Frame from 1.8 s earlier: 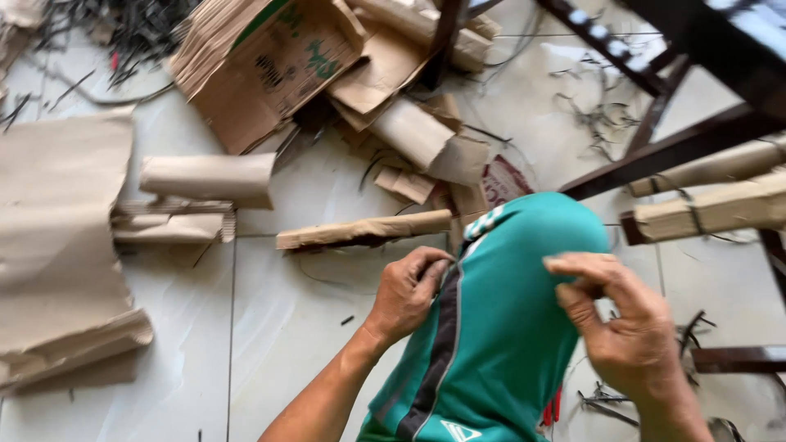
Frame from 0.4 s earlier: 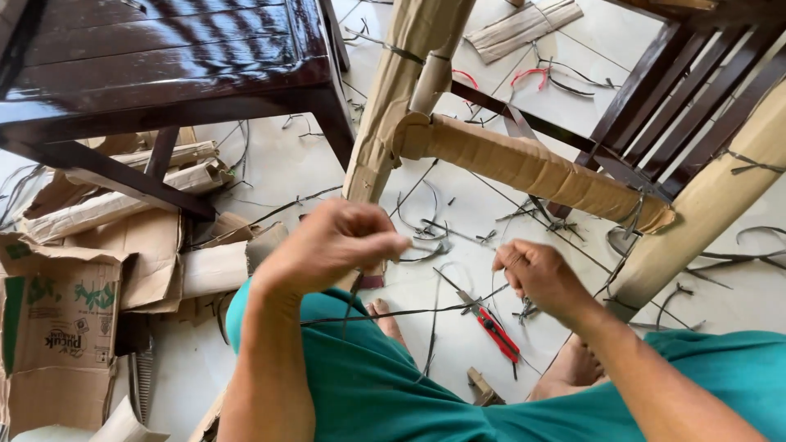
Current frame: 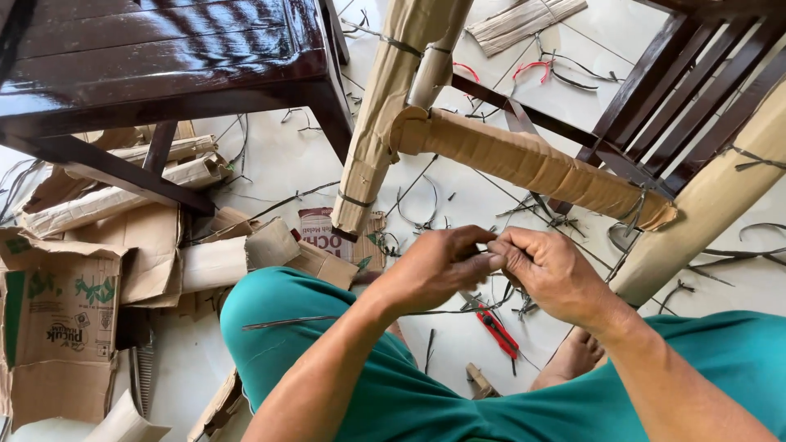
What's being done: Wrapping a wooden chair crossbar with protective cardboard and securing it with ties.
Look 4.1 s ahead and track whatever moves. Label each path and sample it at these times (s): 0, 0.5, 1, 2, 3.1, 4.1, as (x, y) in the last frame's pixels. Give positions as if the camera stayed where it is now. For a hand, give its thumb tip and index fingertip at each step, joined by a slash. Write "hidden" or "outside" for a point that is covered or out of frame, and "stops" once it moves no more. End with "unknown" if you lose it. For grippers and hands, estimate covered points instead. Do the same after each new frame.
black plastic tie string: (454, 307) (492, 238) (516, 225) (455, 229) (453, 154) (499, 181)
left hand: (495, 260)/(499, 242) (414, 231)/(404, 245) (457, 225)/(440, 204) (425, 198)/(434, 215) (447, 181)/(460, 186) (494, 212)/(495, 240)
right hand: (499, 243)/(501, 277) (582, 256)/(567, 266) (520, 230)/(502, 236) (476, 263)/(472, 289) (471, 210)/(473, 178) (511, 156)/(481, 166)

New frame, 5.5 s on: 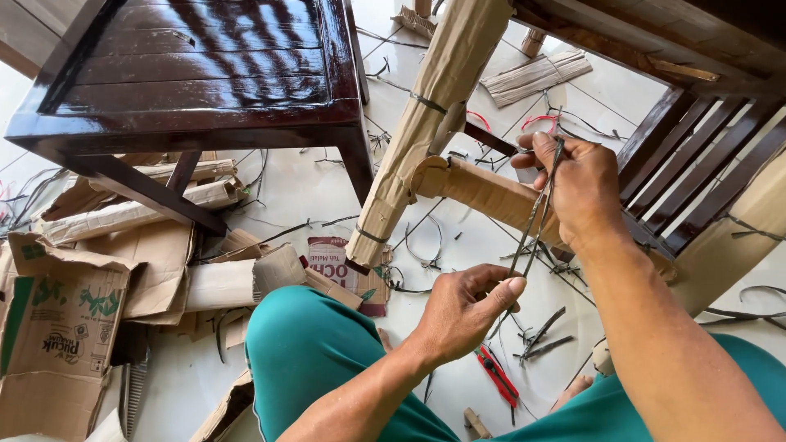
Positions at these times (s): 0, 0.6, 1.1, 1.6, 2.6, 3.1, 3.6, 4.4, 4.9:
black plastic tie string: (536, 221) (510, 216) (507, 205) (508, 204) (456, 224) (452, 210) (453, 207) (461, 217) (472, 218)
left hand: (521, 284)/(520, 283) (458, 248)/(468, 255) (451, 221)/(442, 211) (439, 216)/(448, 225) (444, 199)/(449, 211) (447, 206)/(447, 218) (453, 211)/(455, 219) (460, 204)/(450, 205) (475, 222)/(469, 216)
right hand: (537, 138)/(522, 142) (528, 133)/(518, 146) (522, 136)/(513, 146) (515, 134)/(503, 138) (438, 258)/(434, 247) (496, 328)/(440, 285) (454, 221)/(448, 212) (465, 222)/(464, 231) (486, 217)/(482, 227)

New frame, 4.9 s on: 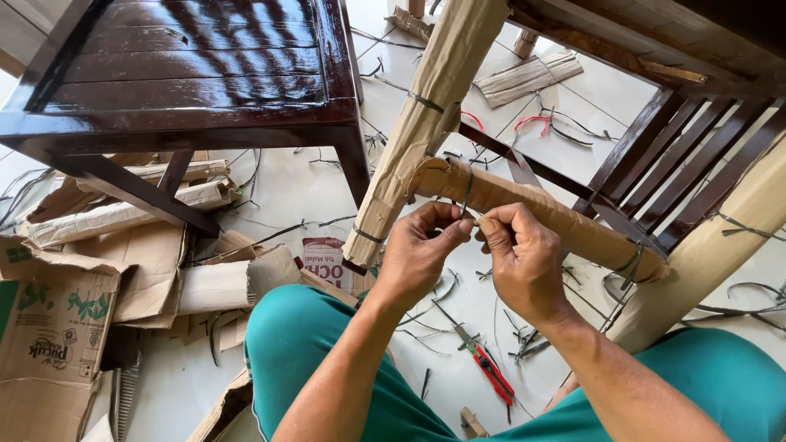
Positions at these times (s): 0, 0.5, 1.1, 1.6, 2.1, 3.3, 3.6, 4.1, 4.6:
black plastic tie string: (472, 219) (453, 202) (449, 199) (449, 197) (443, 197) (453, 199) (447, 199) (468, 194) (458, 189)
left hand: (474, 223)/(469, 217) (450, 208)/(448, 215) (444, 202)/(438, 204) (445, 203)/(441, 200) (450, 206)/(444, 203) (444, 212)/(459, 213) (436, 218)/(449, 220) (458, 200)/(466, 206) (457, 196)/(466, 202)
right hand: (486, 218)/(482, 228) (469, 212)/(457, 192) (469, 208)/(457, 201) (468, 201)/(448, 196) (446, 192)/(449, 201) (469, 139)/(469, 163) (469, 128)/(461, 140) (483, 136)/(477, 152) (458, 120)/(455, 132)

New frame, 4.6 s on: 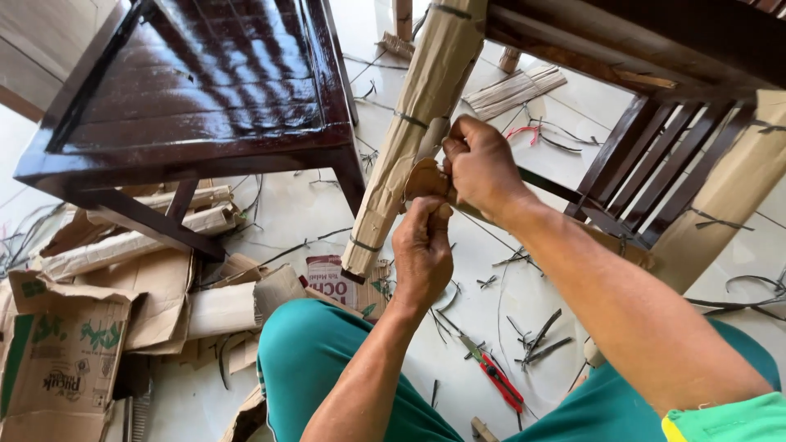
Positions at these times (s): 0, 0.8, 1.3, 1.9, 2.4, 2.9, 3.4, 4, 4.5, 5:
black plastic tie string: (447, 200) (448, 214) (447, 219) (450, 204) (451, 207) (446, 208) (443, 210) (445, 207) (447, 196) (448, 206)
left hand: (445, 206)/(454, 211) (447, 216)/(448, 220) (451, 210)/(444, 221) (446, 205)/(445, 206) (443, 209)/(425, 195) (437, 208)/(423, 197) (430, 232)/(436, 216) (446, 212)/(445, 218) (428, 204)/(443, 224) (424, 208)/(427, 214)
right hand: (443, 137)/(441, 148) (454, 214)/(450, 225) (446, 226)/(450, 211) (457, 216)/(461, 196) (454, 221)/(459, 201) (453, 209)/(452, 213) (470, 171)/(470, 175) (454, 190)/(464, 196) (451, 179)/(465, 182) (457, 185)/(475, 189)

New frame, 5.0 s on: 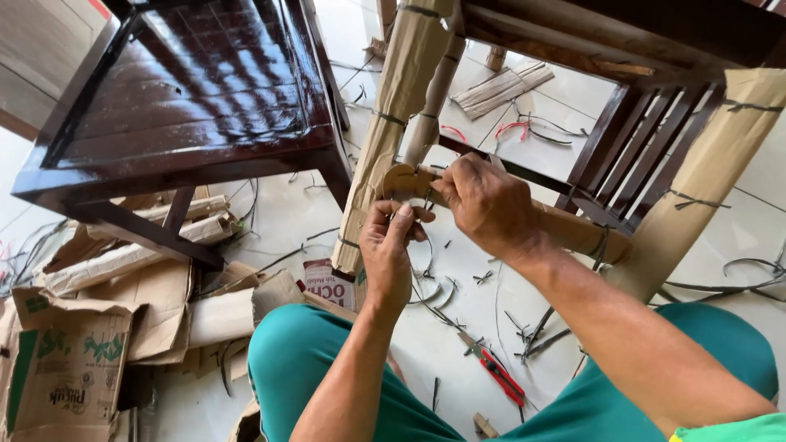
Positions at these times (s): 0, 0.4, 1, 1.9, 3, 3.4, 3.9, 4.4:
black plastic tie string: (429, 200) (431, 209) (436, 231) (439, 241) (419, 207) (413, 212) (409, 213) (439, 243)
red utility knife: (497, 371) (497, 371) (497, 371) (492, 351) (501, 271) (460, 232) (435, 221) (465, 299)
left hand: (406, 204)/(410, 210) (413, 188)/(427, 212) (435, 175)/(443, 214) (444, 175)/(449, 206) (419, 208)/(433, 222) (411, 212)/(425, 224) (411, 215)/(424, 229) (451, 237)/(452, 244)
right hand: (436, 179)/(454, 182) (434, 282)/(442, 285) (484, 348)/(497, 339) (496, 370)/(493, 363) (472, 281)/(475, 278) (441, 238)/(440, 232) (425, 227)/(421, 222) (451, 316)/(459, 320)

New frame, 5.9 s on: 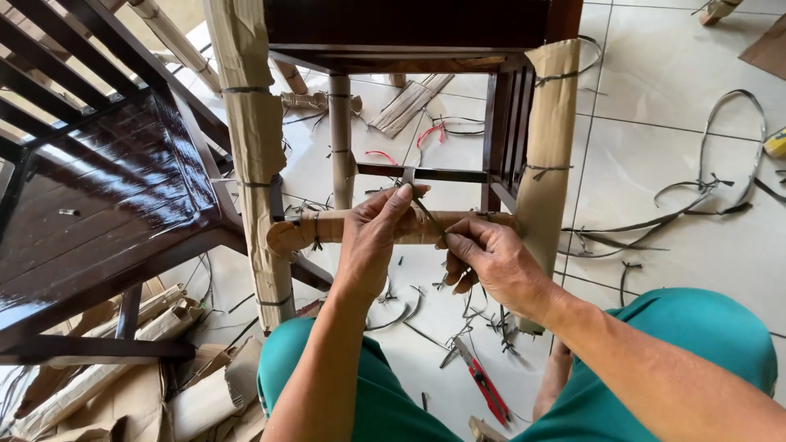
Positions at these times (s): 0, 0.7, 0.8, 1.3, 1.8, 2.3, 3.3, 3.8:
black plastic tie string: (426, 211) (431, 184) (438, 201) (426, 199) (422, 205) (419, 212) (406, 235) (402, 236)
left hand: (406, 189)/(421, 190) (421, 191)/(430, 205) (428, 209)/(433, 221) (409, 261)/(396, 265) (424, 239)/(426, 241) (419, 230)/(430, 237) (382, 247)/(403, 253) (400, 255)/(421, 264)
right hand: (449, 238)/(439, 242) (438, 196)/(435, 204) (452, 184)/(448, 191) (447, 177)/(448, 179) (442, 193)/(453, 204) (422, 195)/(431, 209) (415, 295)/(420, 298) (412, 243)/(406, 248)

